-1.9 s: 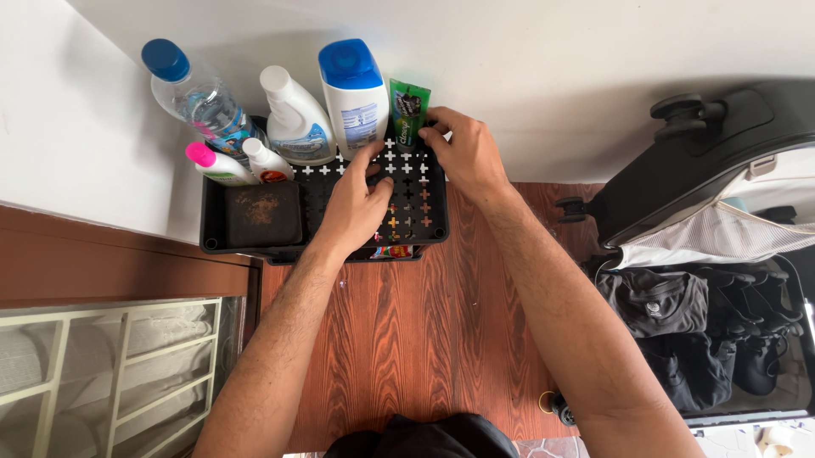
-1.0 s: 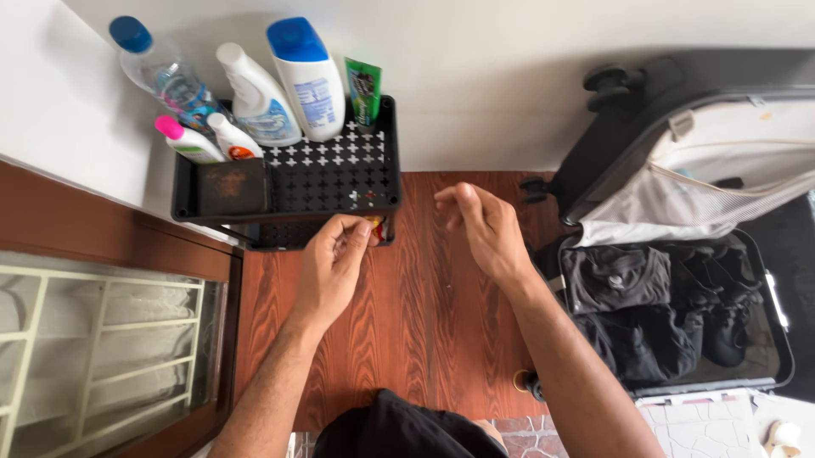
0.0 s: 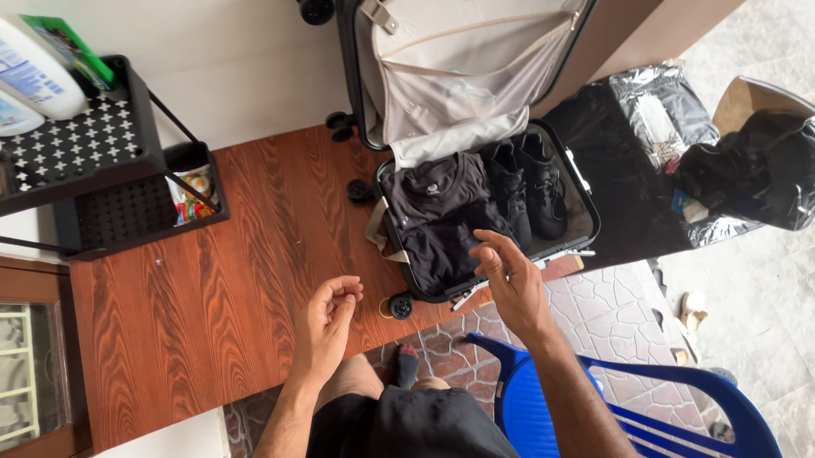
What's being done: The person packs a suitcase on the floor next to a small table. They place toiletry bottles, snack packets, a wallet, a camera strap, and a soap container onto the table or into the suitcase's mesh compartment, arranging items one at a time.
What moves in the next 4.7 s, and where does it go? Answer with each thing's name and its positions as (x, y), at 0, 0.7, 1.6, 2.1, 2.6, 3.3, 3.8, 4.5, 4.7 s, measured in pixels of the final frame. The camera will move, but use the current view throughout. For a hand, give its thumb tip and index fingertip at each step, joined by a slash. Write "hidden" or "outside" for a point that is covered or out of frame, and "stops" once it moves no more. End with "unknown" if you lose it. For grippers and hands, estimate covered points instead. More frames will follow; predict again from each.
black camera strap with mount: (501, 77) (501, 77) (501, 77) (501, 77) (495, 92) (502, 38) (489, 34) (461, 150) (460, 160)
left hand: (352, 296)/(359, 282) (394, 230)/(401, 219) (459, 91)/(457, 51) (470, 103)/(469, 85) (470, 109)/(471, 83) (468, 113)/(464, 76) (492, 84)/(451, 54) (431, 175)/(416, 170) (425, 189)/(421, 185)
right hand: (481, 250)/(477, 233) (513, 195)/(512, 184) (537, 32)/(531, 26) (516, 84)/(502, 50) (514, 104)/(492, 75) (520, 47)/(503, 14) (511, 37)/(487, 17) (502, 128)/(486, 120) (507, 134)/(493, 118)

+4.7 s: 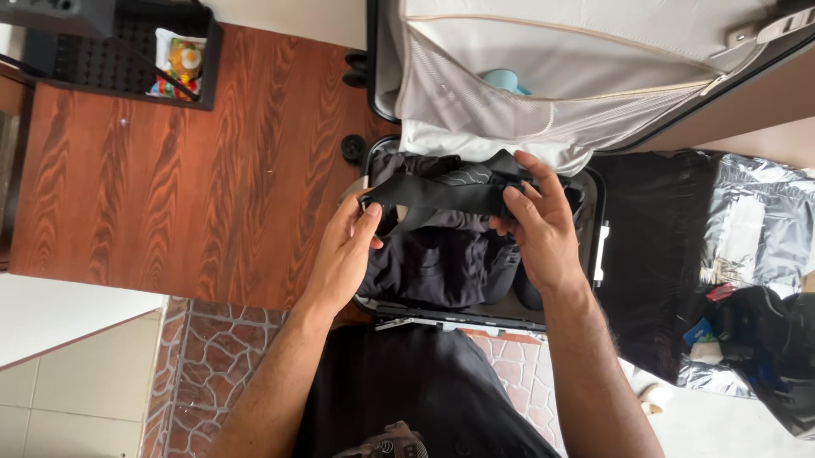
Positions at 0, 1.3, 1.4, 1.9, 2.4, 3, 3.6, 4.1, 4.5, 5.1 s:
black camera strap with mount: (439, 195) (149, 253) (132, 252) (113, 239) (124, 223) (77, 213) (35, 196) outside outside outside
left hand: (375, 207)/(385, 194) (175, 255)/(197, 249) (163, 255)/(174, 230) (153, 233)/(176, 197) (165, 217)/(170, 190) (144, 216)/(164, 185) (82, 180)/(130, 189) (17, 173)/(71, 183) outside/(38, 180) outside/(3, 151)
right hand: (512, 196)/(513, 165) (191, 274)/(228, 232) (183, 268)/(219, 224) (168, 228)/(200, 184) (193, 236)/(211, 178) (148, 228)/(166, 155) (102, 213)/(117, 159) (96, 189)/(114, 189) (91, 173)/(97, 187) (10, 201)/(61, 173)

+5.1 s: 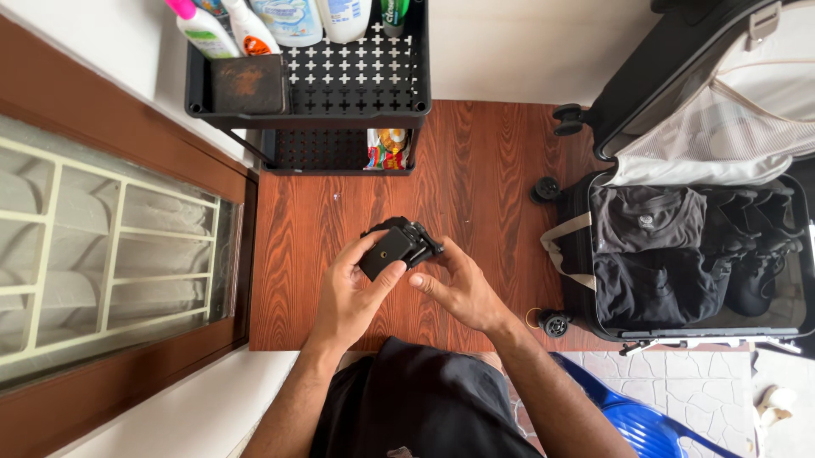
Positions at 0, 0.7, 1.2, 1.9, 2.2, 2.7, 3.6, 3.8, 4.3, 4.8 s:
black camera strap with mount: (397, 248) (395, 259) (398, 267) (395, 260) (399, 259) (413, 255) (400, 258) (399, 256) (391, 249) (380, 253)
left hand: (401, 265)/(394, 236) (398, 263)/(395, 246) (404, 277)/(388, 232) (405, 264)/(387, 239) (401, 256)/(383, 232) (406, 248)/(382, 218) (385, 241)/(388, 228) (387, 240)/(367, 205) (386, 242)/(350, 199) (378, 236)/(349, 212)
right hand: (412, 279)/(416, 249) (423, 271)/(417, 263) (411, 269)/(413, 269) (414, 270)/(422, 277) (420, 270)/(428, 264) (438, 267)/(443, 270) (430, 304)/(422, 252) (427, 306)/(410, 264) (418, 270)/(427, 264) (414, 310)/(413, 254)

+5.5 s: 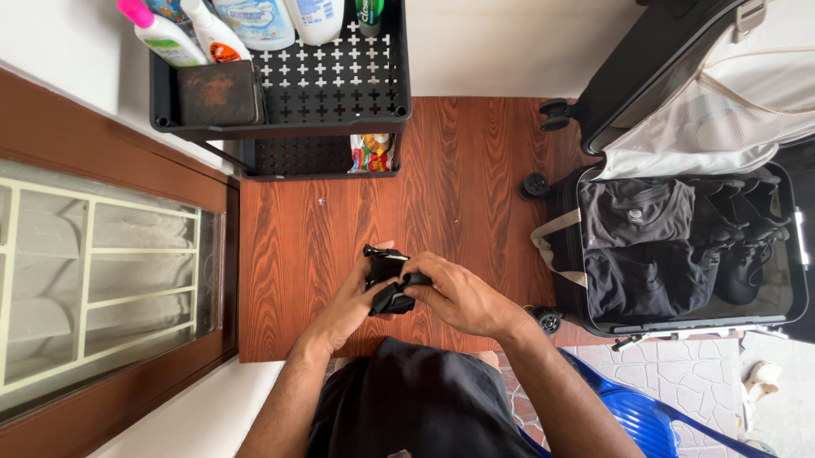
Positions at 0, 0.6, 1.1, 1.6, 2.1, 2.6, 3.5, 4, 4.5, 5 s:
black camera strap with mount: (390, 280) (377, 252) (332, 204) (276, 152) hidden hidden hidden (293, 129) stops
left hand: (394, 277)/(387, 243) (394, 272)/(363, 228) (318, 222)/(315, 194) (268, 181)/(250, 139) (254, 188)/(235, 156) (258, 202)/(241, 172) (362, 222)/(358, 189) (556, 297)/(562, 258) (640, 352)/(638, 313) (673, 292)/(678, 259)
right hand: (409, 290)/(406, 276) (396, 255)/(423, 241) (337, 246)/(366, 182) (278, 171)/(285, 134) (280, 123)/(286, 119) (280, 122)/(284, 113) (429, 209)/(441, 172) (660, 319)/(692, 277) (750, 374)/(783, 339) (806, 332)/outside

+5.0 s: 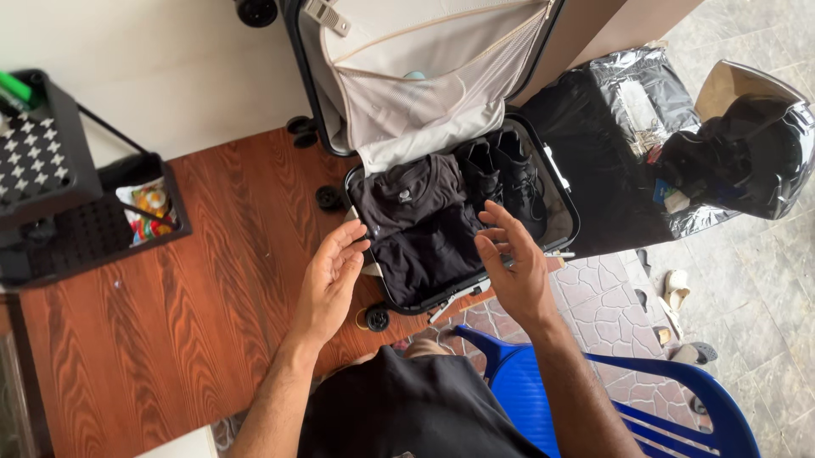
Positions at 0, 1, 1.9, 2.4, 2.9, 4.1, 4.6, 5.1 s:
light blue handheld fan: (415, 79) (415, 79) (410, 81) (421, 34) (399, 81) (158, 311) (133, 280) (81, 257)
left hand: (361, 254)/(362, 222) (391, 179)/(379, 150) (398, 165)/(378, 144) (408, 168)/(391, 147) (414, 128)/(381, 100) (170, 334)/(163, 332) (137, 302)/(135, 299) (80, 279)/(87, 269)
right hand: (478, 241)/(489, 205) (478, 105)/(476, 69) (421, 94)/(406, 74) (431, 35)/(416, 5) (412, 69)/(388, 36) (115, 307)/(116, 289) (80, 270)/(80, 257) (6, 248)/(11, 232)

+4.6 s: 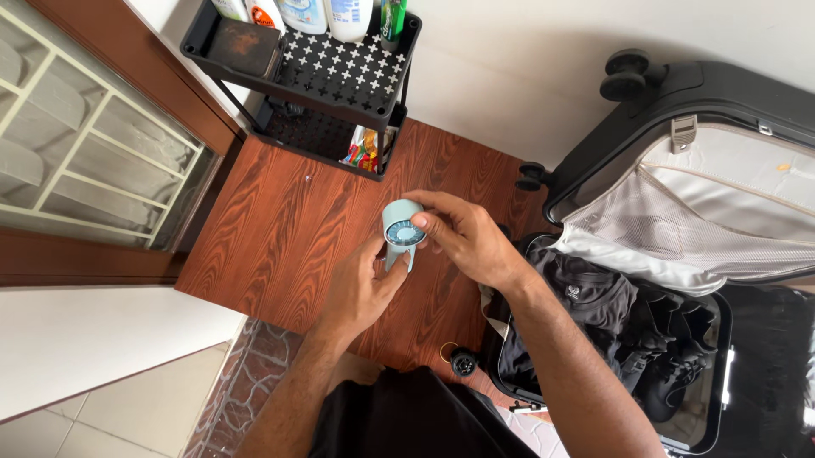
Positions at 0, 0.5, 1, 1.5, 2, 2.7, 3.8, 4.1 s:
light blue handheld fan: (404, 230) (389, 188) (366, 89) outside (407, 26) (420, 29) stops
left hand: (407, 257)/(399, 248) (388, 209)/(388, 199) (349, 94)/(356, 81) (373, 1)/outside (381, 62)/(384, 46) (384, 75)/(387, 17) (371, 115)/(368, 66) (387, 164)/(384, 119)
right hand: (416, 218)/(406, 197) (394, 167)/(388, 148) (375, 58)/(374, 37) outside (412, 10)/outside (420, 11)/outside (436, 113)/(466, 76) (473, 189)/(503, 150)

